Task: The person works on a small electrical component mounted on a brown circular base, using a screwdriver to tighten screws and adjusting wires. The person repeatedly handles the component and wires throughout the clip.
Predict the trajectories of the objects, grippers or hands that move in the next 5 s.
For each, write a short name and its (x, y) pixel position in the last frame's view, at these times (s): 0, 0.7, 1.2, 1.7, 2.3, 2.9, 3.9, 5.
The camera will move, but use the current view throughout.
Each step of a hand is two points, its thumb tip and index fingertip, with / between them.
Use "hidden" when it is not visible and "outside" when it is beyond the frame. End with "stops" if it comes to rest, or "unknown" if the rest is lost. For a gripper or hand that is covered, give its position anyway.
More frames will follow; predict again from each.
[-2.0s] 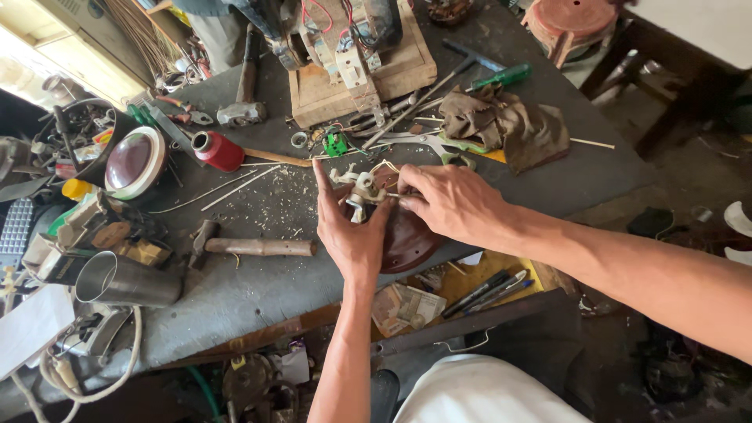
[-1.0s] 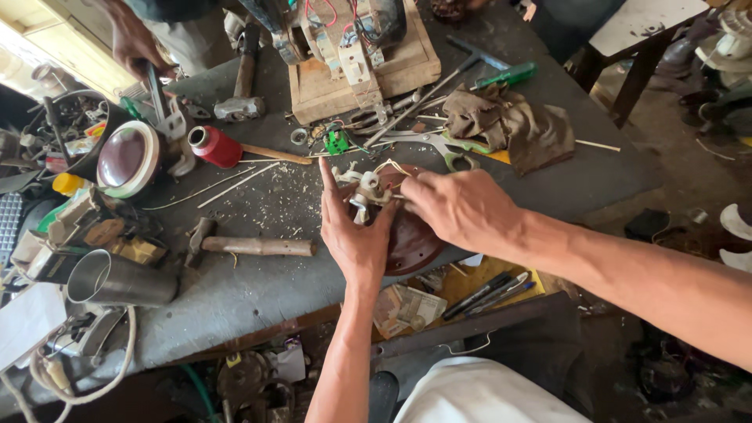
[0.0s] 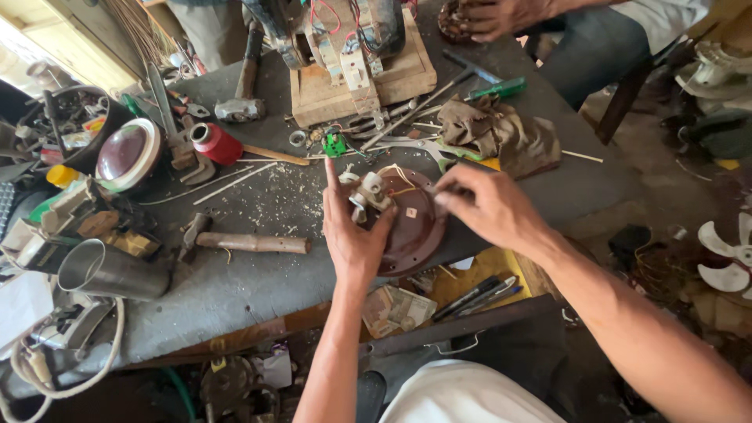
yellow screwdriver with red cap: (452, 194) (497, 172) stops
left hand: (393, 208)/(323, 156) (391, 190)/(353, 135) (397, 206)/(375, 142) (396, 201)/(370, 139) (402, 198)/(383, 136) (400, 200)/(384, 136) (400, 213)/(364, 177) (385, 167)/(359, 129)
right hand: (441, 197)/(440, 188) (421, 180)/(415, 166) (415, 179)/(404, 169) (423, 195)/(415, 179) (417, 190)/(410, 171) (417, 196)/(412, 183) (413, 207)/(408, 195) (407, 204)/(411, 194)

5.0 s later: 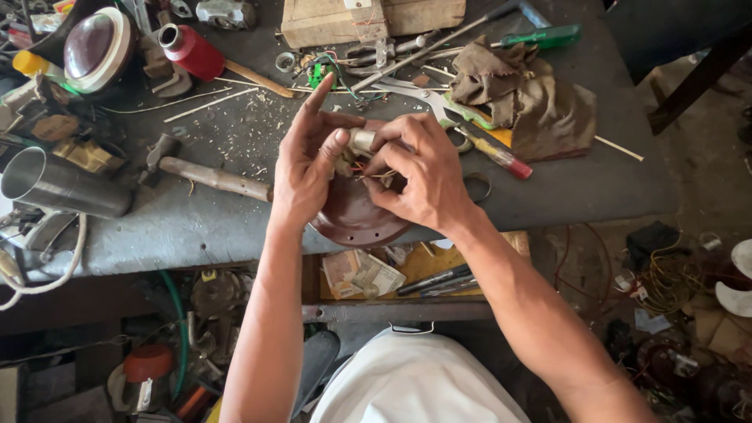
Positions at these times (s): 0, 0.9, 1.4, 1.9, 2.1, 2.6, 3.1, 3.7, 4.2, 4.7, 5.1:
yellow screwdriver with red cap: (493, 152) (493, 152) (493, 152) (493, 152) (493, 152) (493, 152) (478, 142) (398, 188) (395, 189) (393, 189) (373, 182)
left hand: (348, 132)/(328, 75) (346, 133)/(327, 77) (345, 134)/(327, 76) (353, 132)/(324, 74) (358, 139)/(339, 76) (361, 145)/(389, 105) (348, 141)/(379, 107) (345, 137)/(366, 98) (346, 136)/(365, 98) (350, 134)/(365, 95) (347, 138)/(361, 93)
right hand: (374, 178)/(378, 169) (365, 180)/(368, 173) (366, 182)/(367, 175) (368, 181)/(369, 171) (371, 177)/(370, 165) (369, 178)/(368, 166) (470, 153)/(474, 132) (389, 204)/(380, 185) (384, 202)/(372, 186) (384, 202)/(370, 186) (376, 194)/(372, 181)

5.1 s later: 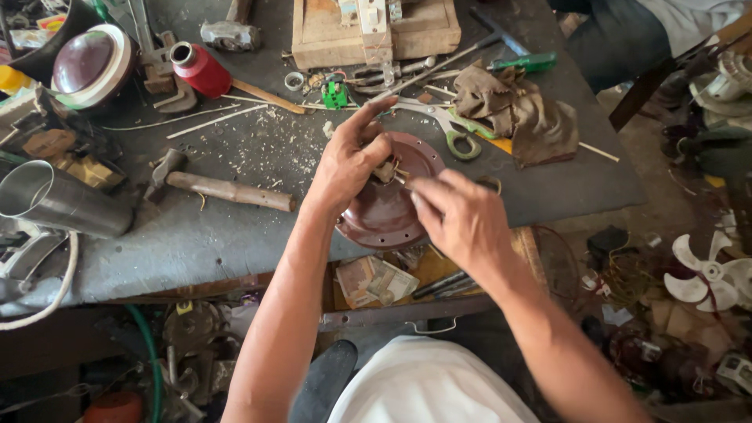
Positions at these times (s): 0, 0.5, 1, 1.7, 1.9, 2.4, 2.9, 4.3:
yellow screwdriver with red cap: (409, 183) (413, 183) (417, 192) (411, 190) (405, 185) (415, 192) (406, 191) (452, 172)
right hand: (416, 193)/(412, 181) (405, 188)/(416, 176) (407, 197)/(413, 183) (406, 196)/(413, 185) (402, 192)/(414, 187) (403, 196)/(418, 179) (406, 200)/(413, 186) (437, 179)/(445, 165)

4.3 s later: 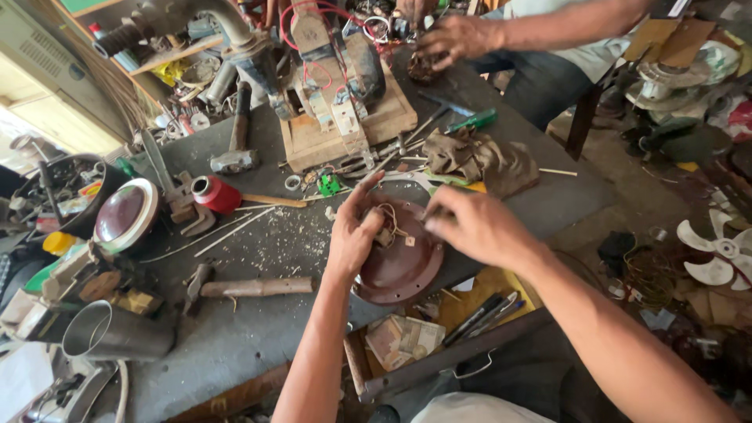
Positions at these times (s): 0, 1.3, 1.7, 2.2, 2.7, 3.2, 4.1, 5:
yellow screwdriver with red cap: (442, 215) (479, 189) stops
left hand: (377, 213)/(381, 175) (404, 232)/(409, 170) (408, 232)/(403, 162) (407, 233)/(403, 164) (394, 227)/(375, 168) (395, 206)/(378, 162) (395, 199)/(385, 161) (407, 222)/(408, 163)
right hand: (432, 224)/(435, 211) (424, 227)/(420, 213) (421, 223)/(424, 216) (422, 231)/(422, 221) (408, 220)/(410, 205) (405, 211)/(409, 193) (409, 218)/(408, 201) (427, 214)/(427, 220)

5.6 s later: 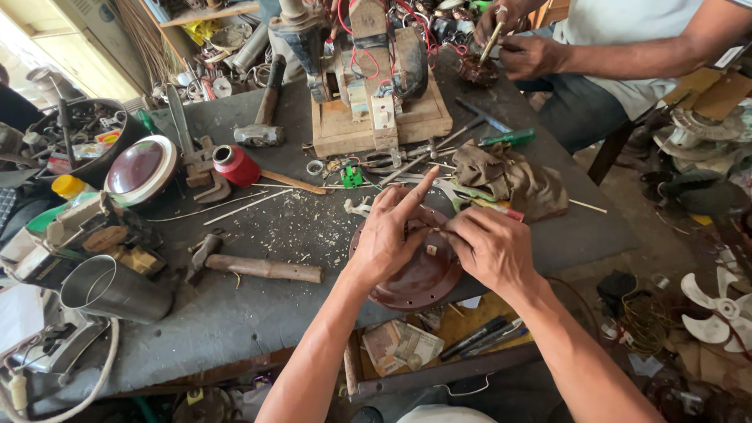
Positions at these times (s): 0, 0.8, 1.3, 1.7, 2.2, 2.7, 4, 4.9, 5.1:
brown round fan motor with white wired connector: (410, 258) (416, 258) (416, 255) (423, 253) (426, 252) stops
left hand: (426, 233)/(433, 164) (433, 251)/(420, 196) (441, 248)/(432, 210) (429, 252)/(407, 212) (423, 251)/(381, 212) (404, 232)/(367, 184) (410, 215)/(396, 169) (421, 210)/(391, 162) (419, 211)/(388, 163)
right hand: (446, 231)/(451, 229) (443, 242)/(436, 235) (443, 243)/(433, 238) (438, 250)/(431, 236) (429, 243)/(429, 230) (439, 234)/(425, 227) (432, 238)/(431, 209) (428, 237)/(409, 191) (428, 234)/(407, 189)

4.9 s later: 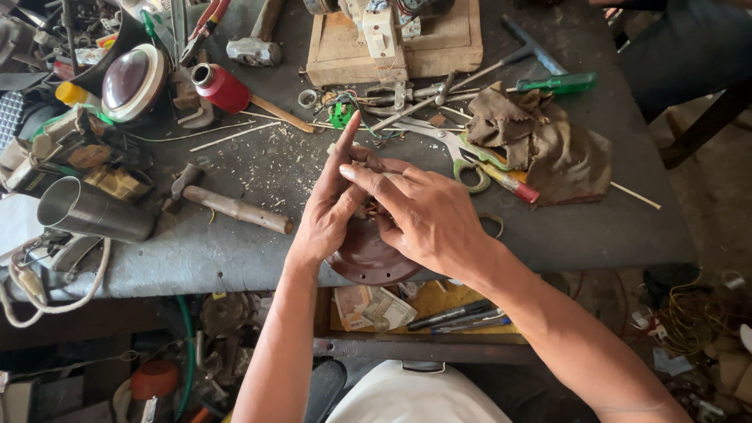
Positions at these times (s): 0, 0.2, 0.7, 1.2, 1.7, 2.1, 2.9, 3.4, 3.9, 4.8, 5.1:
brown round fan motor with white wired connector: (372, 229) (372, 230) (376, 231) (368, 232) (362, 231) (356, 234) (358, 225) stops
yellow screwdriver with red cap: (508, 181) (508, 181) (508, 181) (508, 181) (508, 181) (508, 181) (455, 189) (400, 238) (401, 238) (378, 228) (376, 227)
left hand: (368, 186)/(352, 119) (367, 187)/(351, 121) (370, 185)/(351, 123) (369, 210)/(385, 124) (366, 219)/(393, 133) (366, 222)/(394, 143) (362, 202)/(397, 146) stops
right hand: (379, 216)/(347, 164) (381, 213)/(344, 163) (384, 217)/(358, 166) (385, 212)/(363, 173) (384, 211)/(359, 179) (377, 212)/(354, 182) (451, 200)/(448, 172) (388, 245)/(387, 224) (395, 244)/(389, 225) (372, 234)/(377, 225) (369, 229)/(375, 222)

